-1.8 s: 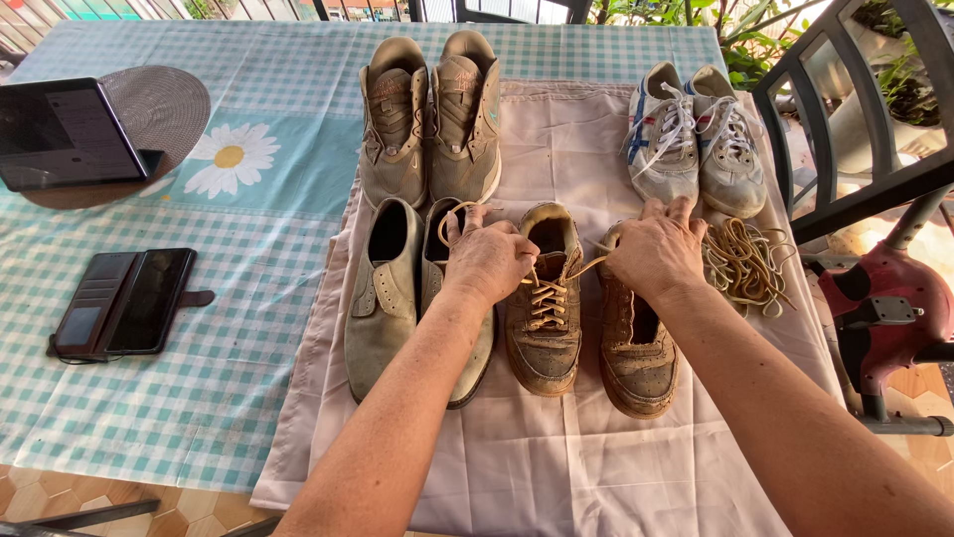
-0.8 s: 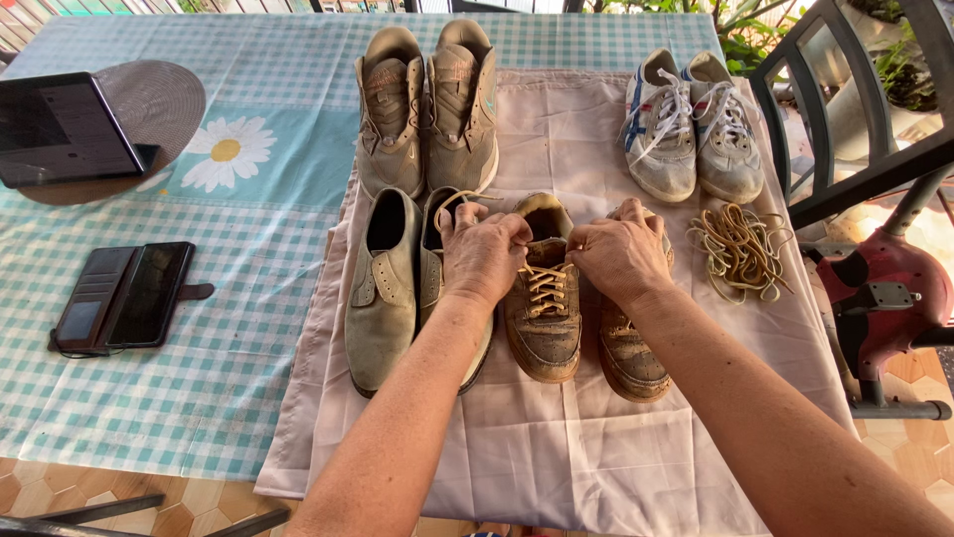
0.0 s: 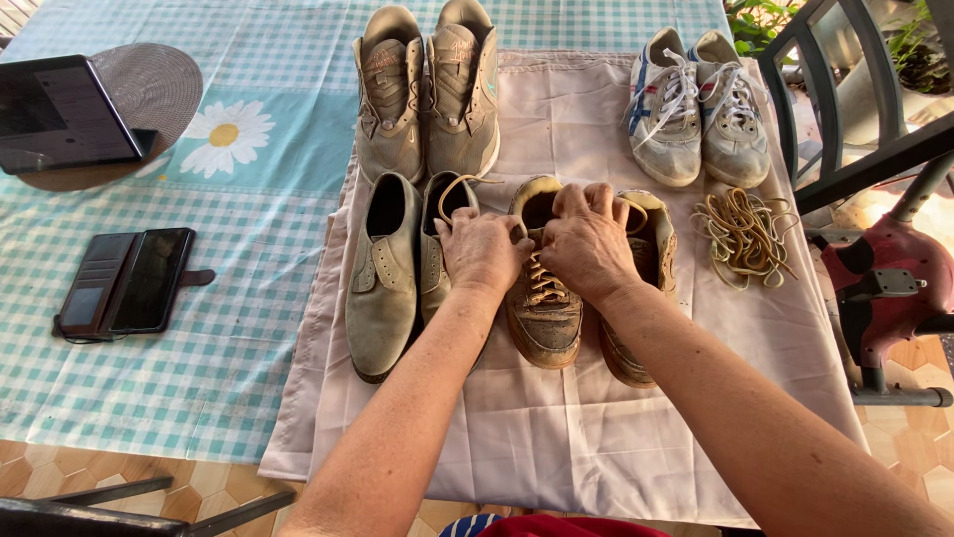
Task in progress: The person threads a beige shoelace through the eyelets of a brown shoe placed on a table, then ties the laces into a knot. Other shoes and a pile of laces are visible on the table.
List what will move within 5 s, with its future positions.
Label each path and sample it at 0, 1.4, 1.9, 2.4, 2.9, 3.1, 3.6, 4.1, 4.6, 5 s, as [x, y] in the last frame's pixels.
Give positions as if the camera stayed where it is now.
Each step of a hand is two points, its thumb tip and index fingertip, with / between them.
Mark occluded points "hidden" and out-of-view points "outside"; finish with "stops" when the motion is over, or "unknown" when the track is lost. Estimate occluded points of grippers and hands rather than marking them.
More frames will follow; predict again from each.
beige shoelace: [541, 277] [540, 270] [556, 261] [543, 269] [543, 272] [543, 275] [542, 277] [558, 274] stops
left hand: [532, 250]/[521, 232] [537, 245]/[528, 234] [524, 248]/[525, 244] [541, 242]/[533, 223] [540, 248]/[532, 226] [537, 250]/[534, 228] [535, 252]/[534, 227] [546, 251]/[550, 246] [544, 255]/[564, 249] [523, 248]/[521, 248]
right hand: [548, 257]/[551, 254] [543, 249]/[546, 262] [631, 229]/[639, 236] [547, 252]/[545, 250] [557, 251]/[550, 237] [545, 258]/[543, 252] [554, 234]/[555, 230] [589, 260]/[592, 268] [564, 228]/[594, 237] [571, 241]/[585, 237]

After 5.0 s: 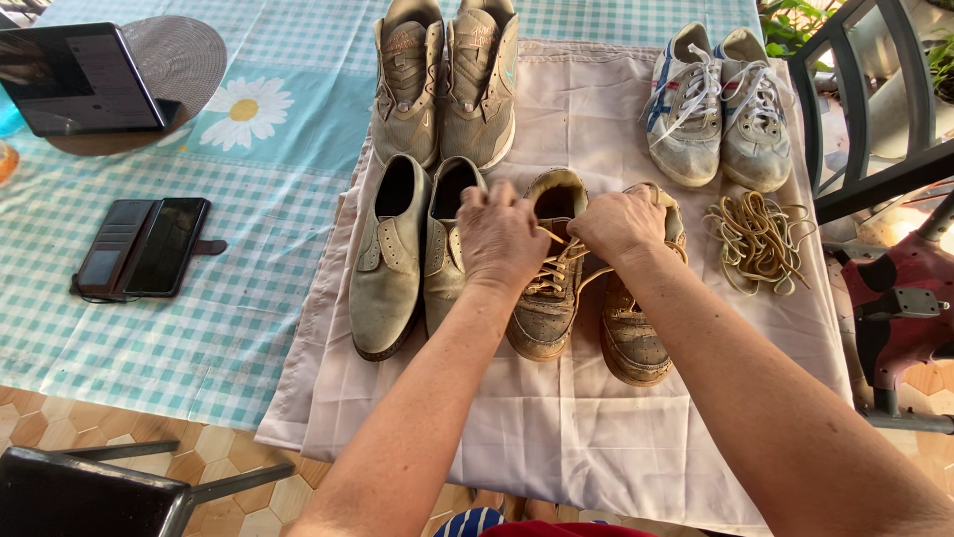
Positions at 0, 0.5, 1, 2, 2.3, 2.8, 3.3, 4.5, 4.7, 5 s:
beige shoelace: [556, 263] [560, 264] [539, 257] [545, 253] [545, 260] [546, 264] [555, 259] [560, 262] [534, 257] [560, 267]
left hand: [528, 236]/[526, 235] [552, 254]/[557, 249] [456, 225]/[446, 225] [455, 200]/[438, 188] [482, 205]/[476, 186] [543, 245]/[540, 214] [552, 247]/[542, 258] [533, 250]/[525, 253] [487, 234]/[478, 232] [543, 235]/[553, 233]
right hand: [577, 231]/[592, 229] [570, 235]/[587, 234] [586, 233]/[593, 237] [586, 228]/[594, 233] [579, 229]/[592, 230] [560, 255]/[555, 255] [568, 232]/[588, 226] [569, 244]/[592, 231] [571, 244]/[599, 229] [570, 245]/[589, 237]

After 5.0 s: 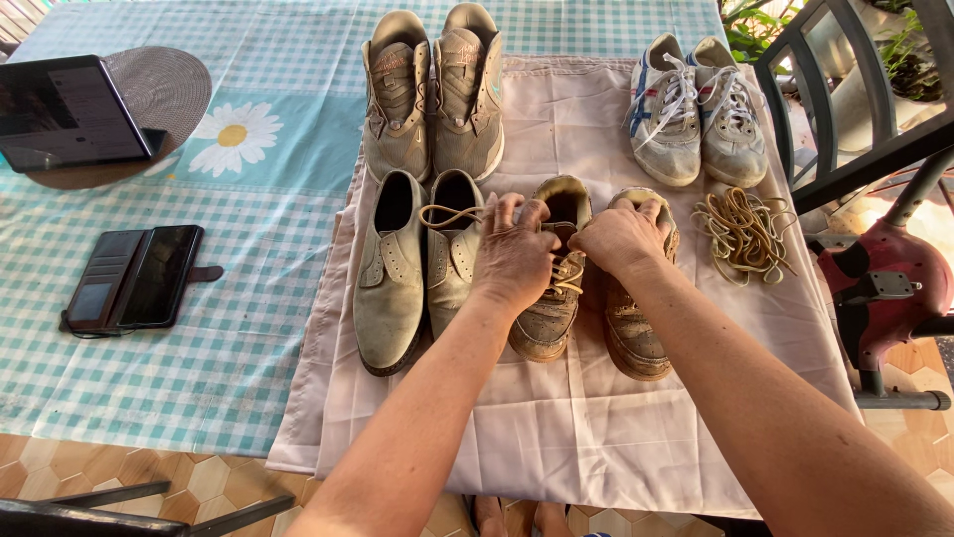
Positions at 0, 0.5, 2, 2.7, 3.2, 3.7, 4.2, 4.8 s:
beige shoelace: [563, 272] [535, 255] [565, 273] [563, 275] stops
left hand: [546, 241]/[555, 239] [468, 227]/[463, 227] [565, 259]/[568, 258] [559, 265]/[571, 251] [556, 262]/[570, 248] stops
right hand: [571, 250]/[588, 242] [580, 249]/[586, 237] [586, 263]/[597, 255] [577, 277]/[584, 262] [583, 257]/[589, 269] [582, 260]/[589, 259] [580, 258]/[582, 263] [578, 257]/[580, 273]

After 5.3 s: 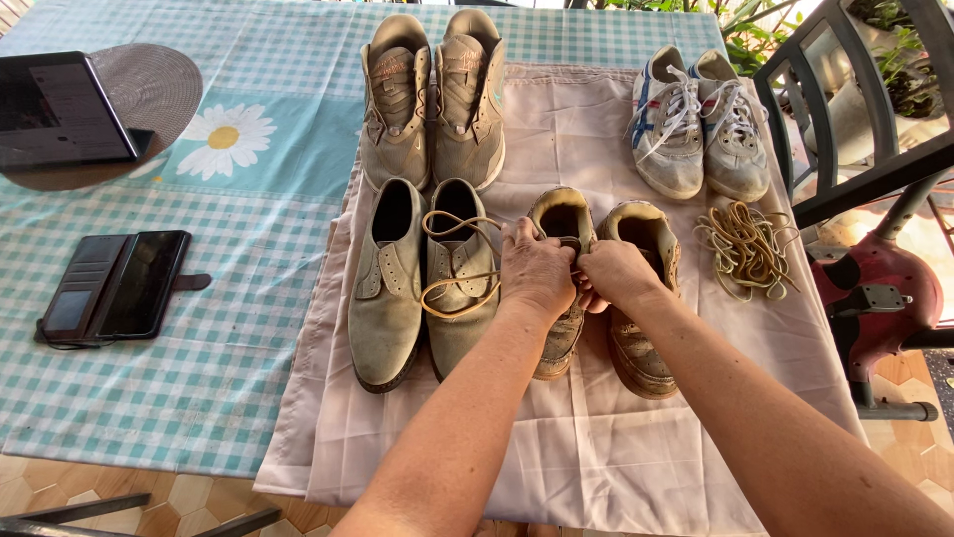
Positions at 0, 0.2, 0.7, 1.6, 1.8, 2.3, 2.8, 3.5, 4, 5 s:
beige shoelace: [484, 268] [487, 270] [565, 289] [559, 290] [561, 292] [562, 296] [567, 284] stops
left hand: [572, 275]/[568, 263] [588, 280]/[563, 263] [559, 266]/[573, 264] [556, 275]/[571, 261] [556, 272]/[568, 254] [567, 278]/[553, 208] [565, 262]/[566, 257] [567, 265]/[566, 257] [568, 273]/[577, 262] [564, 278]/[574, 260]
right hand: [584, 262]/[579, 279] [586, 260]/[584, 279] [581, 244]/[587, 271] [576, 271]/[579, 282] [585, 274]/[593, 272] [575, 263]/[589, 227] [591, 274]/[582, 259] [586, 272]/[582, 271] [587, 284]/[601, 271] [586, 273]/[595, 271]

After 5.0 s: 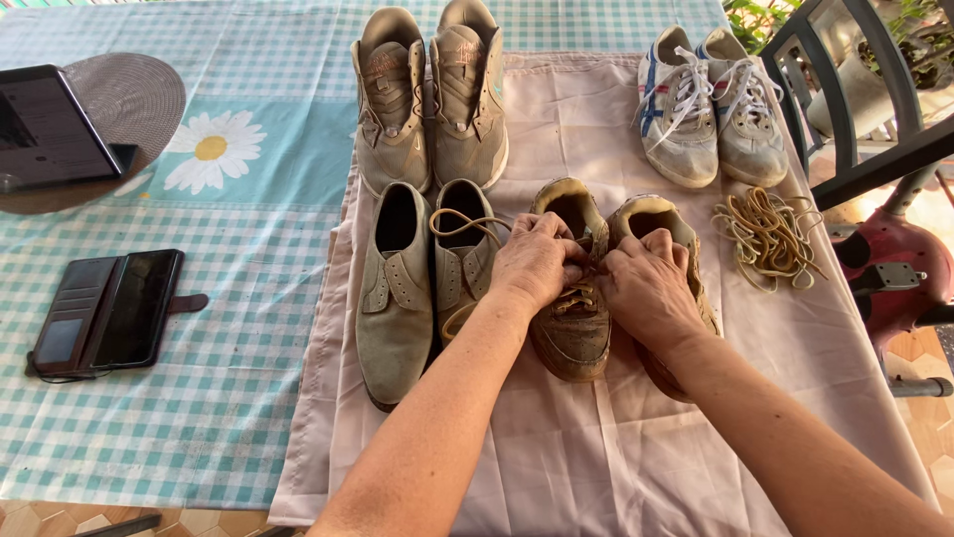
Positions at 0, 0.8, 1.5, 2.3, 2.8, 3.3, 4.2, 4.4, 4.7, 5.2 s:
beige shoelace: [575, 292] [563, 298] [487, 282] [569, 303] [572, 305] [574, 302] [489, 270] stops
left hand: [573, 282]/[582, 262] [569, 268]/[579, 256] [582, 281]/[565, 275] [579, 265]/[580, 266] [586, 270]/[578, 267] [588, 266]/[588, 258] [582, 292]/[571, 277] stops
right hand: [596, 276]/[606, 273] [594, 275]/[596, 275] [594, 275]/[603, 289] [597, 280]/[593, 300] [601, 287]/[601, 301] [587, 276]/[599, 279] [596, 276]/[595, 291] [598, 272]/[601, 283] [593, 274]/[594, 293] [589, 278]/[589, 283]

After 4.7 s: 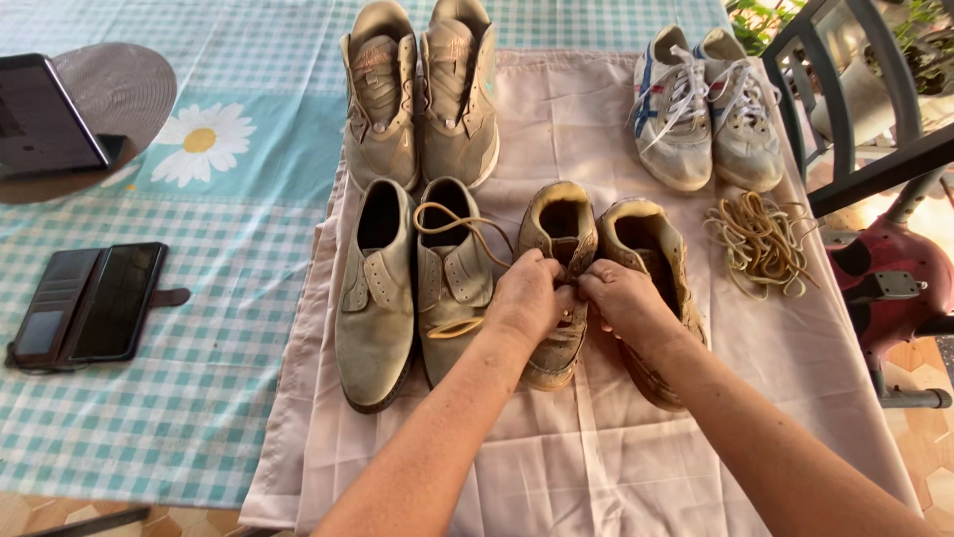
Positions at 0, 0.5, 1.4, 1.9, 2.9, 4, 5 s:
beige shoelace: [480, 273] [481, 276] [565, 272] [538, 295] [518, 285] [541, 301] [552, 300]
left hand: [569, 294]/[564, 282] [567, 300]/[563, 289] [560, 282]/[567, 280] [531, 256]/[538, 256] [513, 202]/[531, 244] [548, 270]/[552, 259] [550, 280]/[558, 247]
right hand: [584, 281]/[585, 300] [579, 285]/[579, 290] [586, 269]/[584, 272] [565, 280]/[564, 267] [550, 222]/[546, 221] [550, 287]/[561, 281] [575, 283]/[579, 291]

